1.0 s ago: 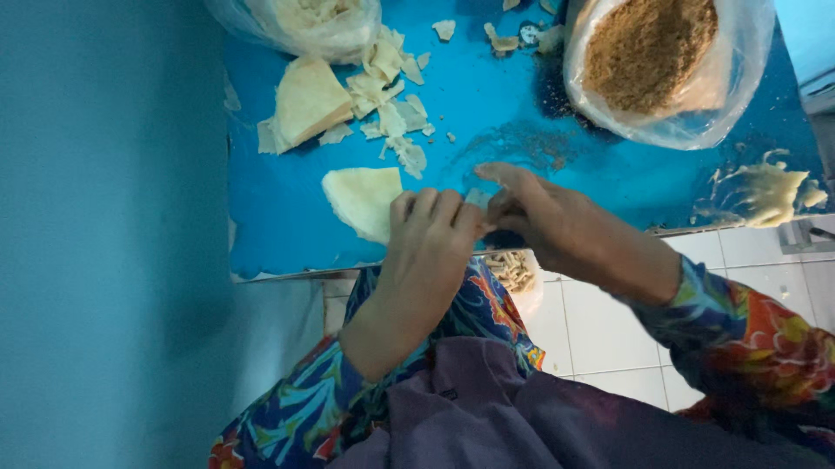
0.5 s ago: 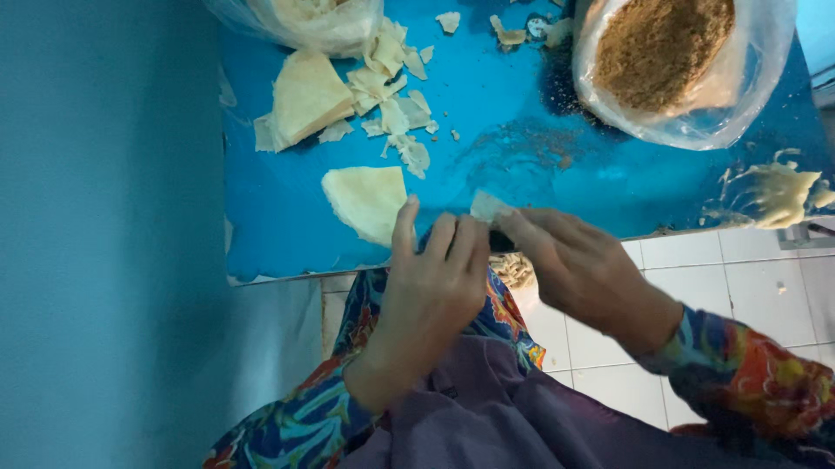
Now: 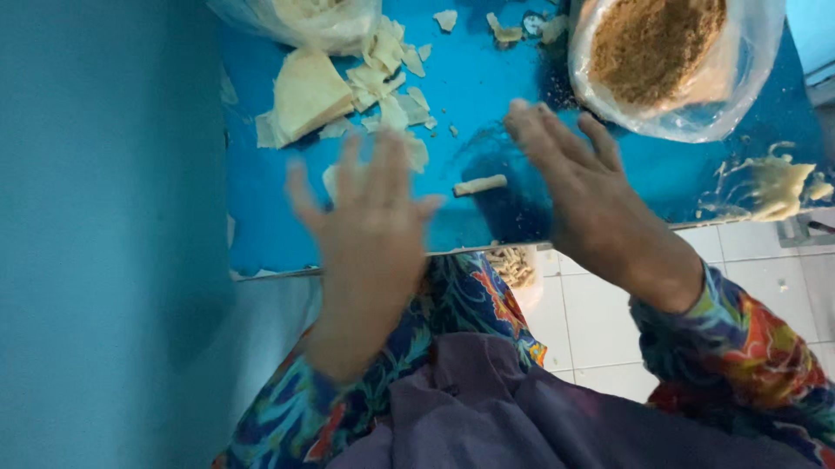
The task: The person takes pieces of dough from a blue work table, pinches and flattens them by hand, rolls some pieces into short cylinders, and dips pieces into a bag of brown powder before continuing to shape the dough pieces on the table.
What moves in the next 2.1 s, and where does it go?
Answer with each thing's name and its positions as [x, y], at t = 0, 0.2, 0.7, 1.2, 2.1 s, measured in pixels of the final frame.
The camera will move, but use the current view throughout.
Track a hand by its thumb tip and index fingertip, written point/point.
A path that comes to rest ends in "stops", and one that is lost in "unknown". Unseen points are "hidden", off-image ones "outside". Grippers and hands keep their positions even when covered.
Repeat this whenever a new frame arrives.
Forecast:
small rolled dough wrapper: [480, 185] [484, 188] [609, 181] [609, 181] hidden
thin triangular dough sheet: hidden [390, 203] [387, 201] [396, 183] [508, 198]
left hand: [439, 197]/[402, 137] [373, 186]/[364, 171] [375, 182]/[362, 172] [347, 173]/[349, 145] [474, 255]/[478, 232]
right hand: [541, 195]/[505, 119] [487, 190]/[490, 123] [510, 213]/[518, 158] [423, 184]/[448, 116] [568, 199]/[558, 127]

